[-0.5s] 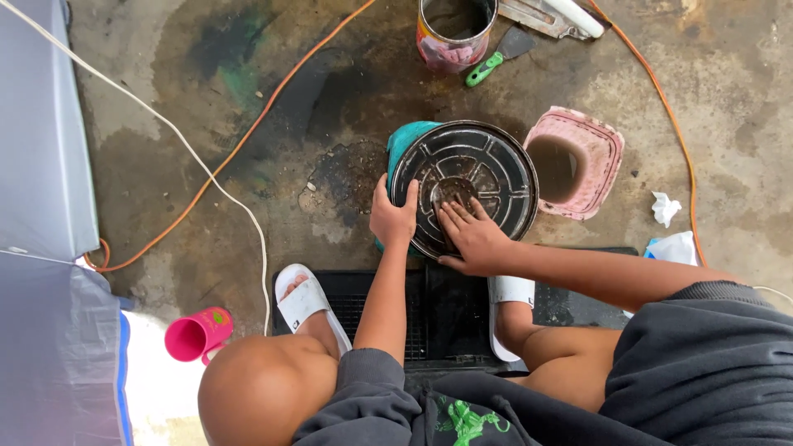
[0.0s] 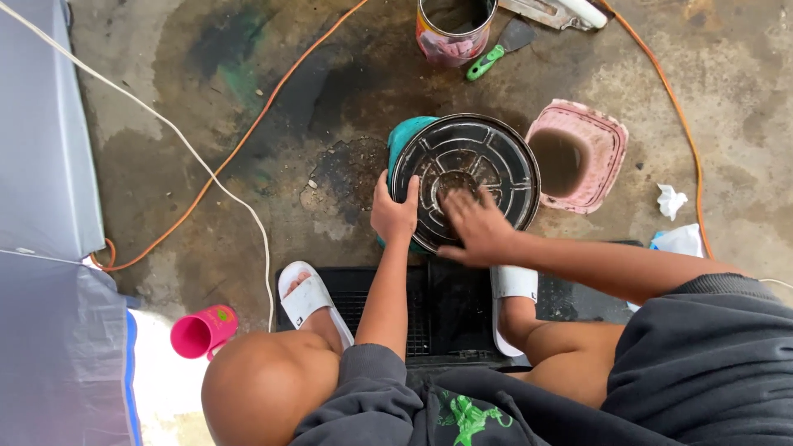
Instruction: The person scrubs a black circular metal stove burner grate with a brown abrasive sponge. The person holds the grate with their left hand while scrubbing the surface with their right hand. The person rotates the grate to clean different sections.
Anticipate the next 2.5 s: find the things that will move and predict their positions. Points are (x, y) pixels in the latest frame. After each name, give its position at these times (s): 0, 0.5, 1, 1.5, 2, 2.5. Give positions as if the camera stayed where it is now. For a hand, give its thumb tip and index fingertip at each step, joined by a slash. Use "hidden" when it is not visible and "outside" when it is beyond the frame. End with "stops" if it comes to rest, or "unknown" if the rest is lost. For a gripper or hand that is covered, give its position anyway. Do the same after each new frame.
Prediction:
right hand: (435, 254)/(446, 200) (437, 242)/(447, 189) (435, 233)/(446, 188) (432, 238)/(446, 189) (426, 262)/(437, 204) (420, 244)/(439, 192)

